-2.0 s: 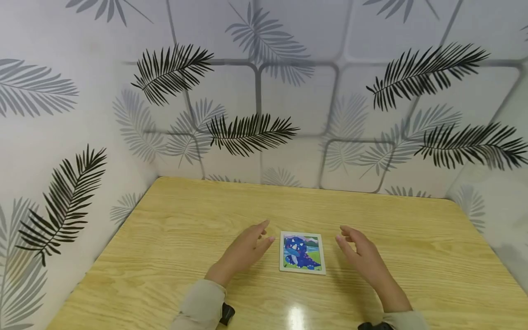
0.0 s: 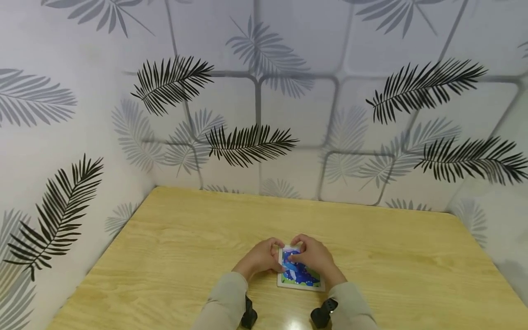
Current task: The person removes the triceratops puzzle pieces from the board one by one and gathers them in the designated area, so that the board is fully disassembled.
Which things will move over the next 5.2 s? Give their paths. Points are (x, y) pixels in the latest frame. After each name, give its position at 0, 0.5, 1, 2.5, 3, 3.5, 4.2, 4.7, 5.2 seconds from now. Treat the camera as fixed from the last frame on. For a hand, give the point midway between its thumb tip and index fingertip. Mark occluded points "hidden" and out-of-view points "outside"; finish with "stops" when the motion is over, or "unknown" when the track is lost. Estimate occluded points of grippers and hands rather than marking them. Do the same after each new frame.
blue and pale lilac corner puzzle piece: (288, 255) (289, 254) (289, 250) (334, 251) stops
right hand: (290, 245) (288, 247) (290, 243) (333, 239) (336, 239) (322, 236) (296, 243) (293, 248) (293, 249)

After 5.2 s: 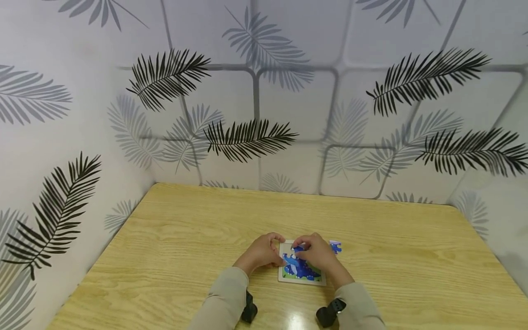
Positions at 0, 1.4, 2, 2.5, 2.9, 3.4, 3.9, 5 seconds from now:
dark blue edge puzzle piece: (299, 249) (309, 246) (337, 245) (350, 246) stops
right hand: (293, 244) (309, 233) (334, 232) (345, 234) (345, 236) (347, 233) (346, 233) (311, 241)

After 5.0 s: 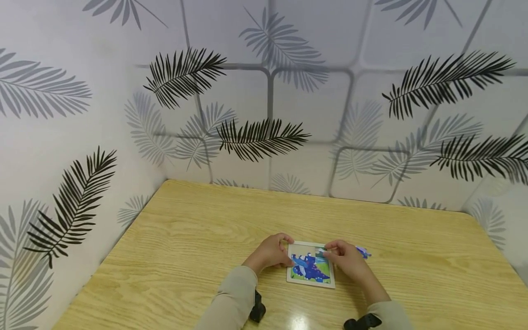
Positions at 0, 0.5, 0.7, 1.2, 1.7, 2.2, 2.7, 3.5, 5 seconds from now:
corner puzzle piece with gray mountain: (321, 253) (321, 253) (322, 253) (322, 253) (321, 253) (321, 253) (321, 252) (323, 250) (379, 255)
right hand: (321, 243) (321, 245) (320, 245) (318, 246) (319, 246) (319, 245) (319, 245) (321, 243) (373, 242)

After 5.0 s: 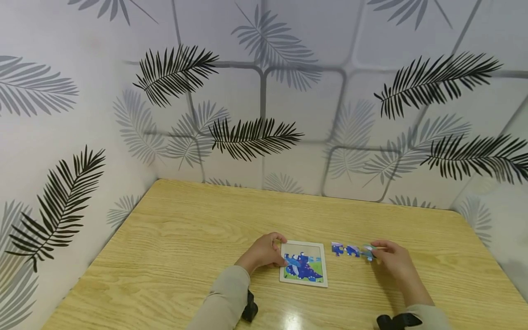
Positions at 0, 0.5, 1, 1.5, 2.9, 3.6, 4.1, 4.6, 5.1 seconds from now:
light blue edge puzzle piece: (292, 262) (292, 262) (292, 262) (292, 262) (292, 262) (292, 259) (292, 255) (336, 256) (343, 264)
right hand: (365, 240) (367, 245) (368, 243) (353, 237) (295, 251) (294, 251) (297, 245) (336, 245) (344, 253)

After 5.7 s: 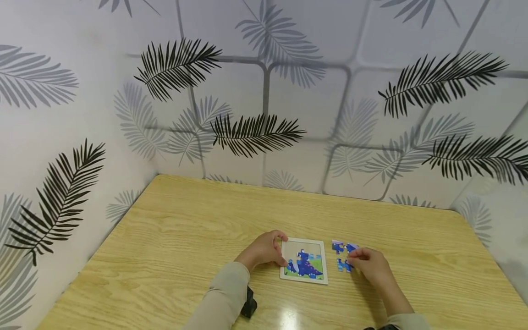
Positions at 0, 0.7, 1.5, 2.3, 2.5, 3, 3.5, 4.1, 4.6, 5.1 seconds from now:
blue and purple interior puzzle piece: (304, 260) (304, 260) (304, 260) (303, 258) (303, 259) (304, 258) (305, 255) (323, 257) (355, 260) (364, 267)
right hand: (343, 251) (329, 247) (300, 248) (300, 249) (300, 248) (302, 244) (304, 243) (325, 242) (352, 246) (361, 252)

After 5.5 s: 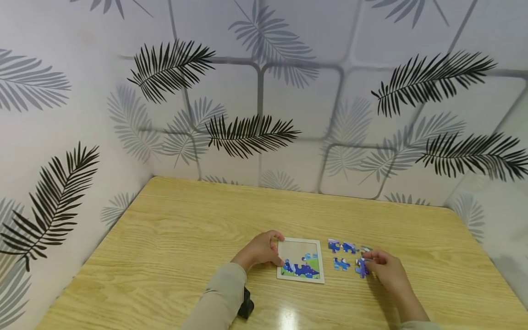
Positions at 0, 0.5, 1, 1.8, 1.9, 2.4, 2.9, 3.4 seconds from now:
left hand: (284, 245) (284, 245) (284, 245) (283, 244) (284, 244) (284, 245) (290, 244) (304, 254)
right hand: (358, 252) (358, 252) (356, 251) (314, 248) (313, 248) (309, 252) stops

